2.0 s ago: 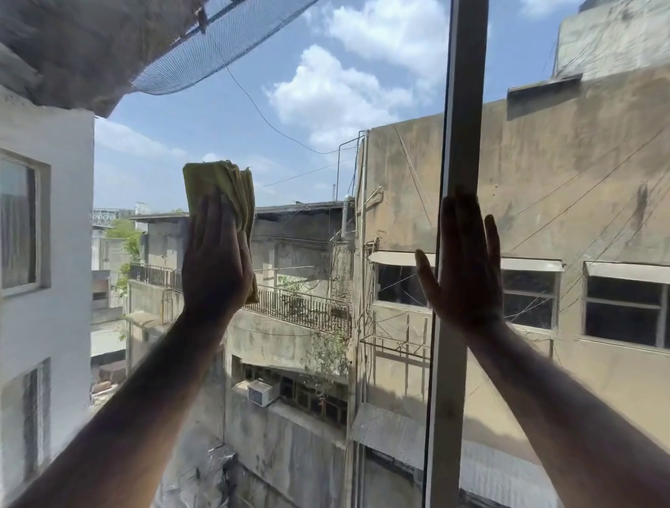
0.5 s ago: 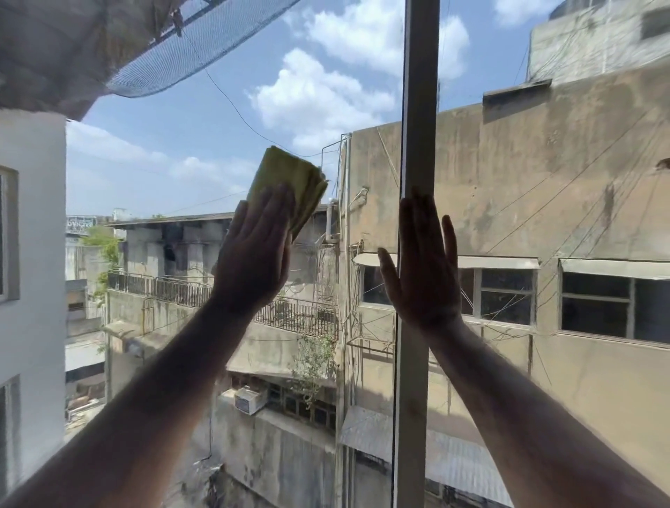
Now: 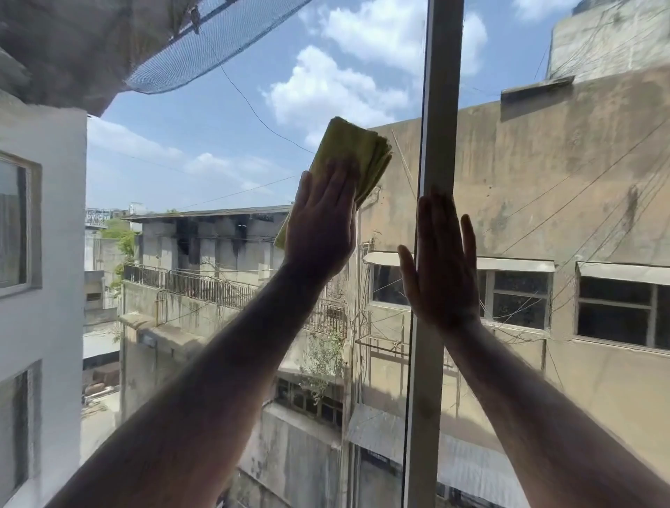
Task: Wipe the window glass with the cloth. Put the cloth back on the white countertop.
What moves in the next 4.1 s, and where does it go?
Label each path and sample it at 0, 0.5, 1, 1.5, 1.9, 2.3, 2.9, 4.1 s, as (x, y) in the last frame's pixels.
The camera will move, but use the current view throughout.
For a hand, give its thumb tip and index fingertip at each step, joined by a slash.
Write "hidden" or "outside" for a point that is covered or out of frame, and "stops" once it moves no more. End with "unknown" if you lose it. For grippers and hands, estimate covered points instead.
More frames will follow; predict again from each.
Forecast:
folded yellow-green cloth: (334, 189) (169, 226) (313, 251) (298, 222) (169, 242) (312, 227) (320, 257) outside
left hand: (344, 201)/(347, 163) (193, 227)/(170, 197) (306, 277)/(331, 244) (315, 239)/(317, 201) (193, 254)/(179, 218) (340, 249)/(331, 210) (308, 252)/(283, 232) outside
right hand: (410, 242)/(435, 197) (409, 243)/(435, 197) (407, 242)/(434, 197) (414, 241)/(433, 198) (413, 240)/(434, 197) (415, 241)/(434, 198) (401, 244)/(434, 198) outside

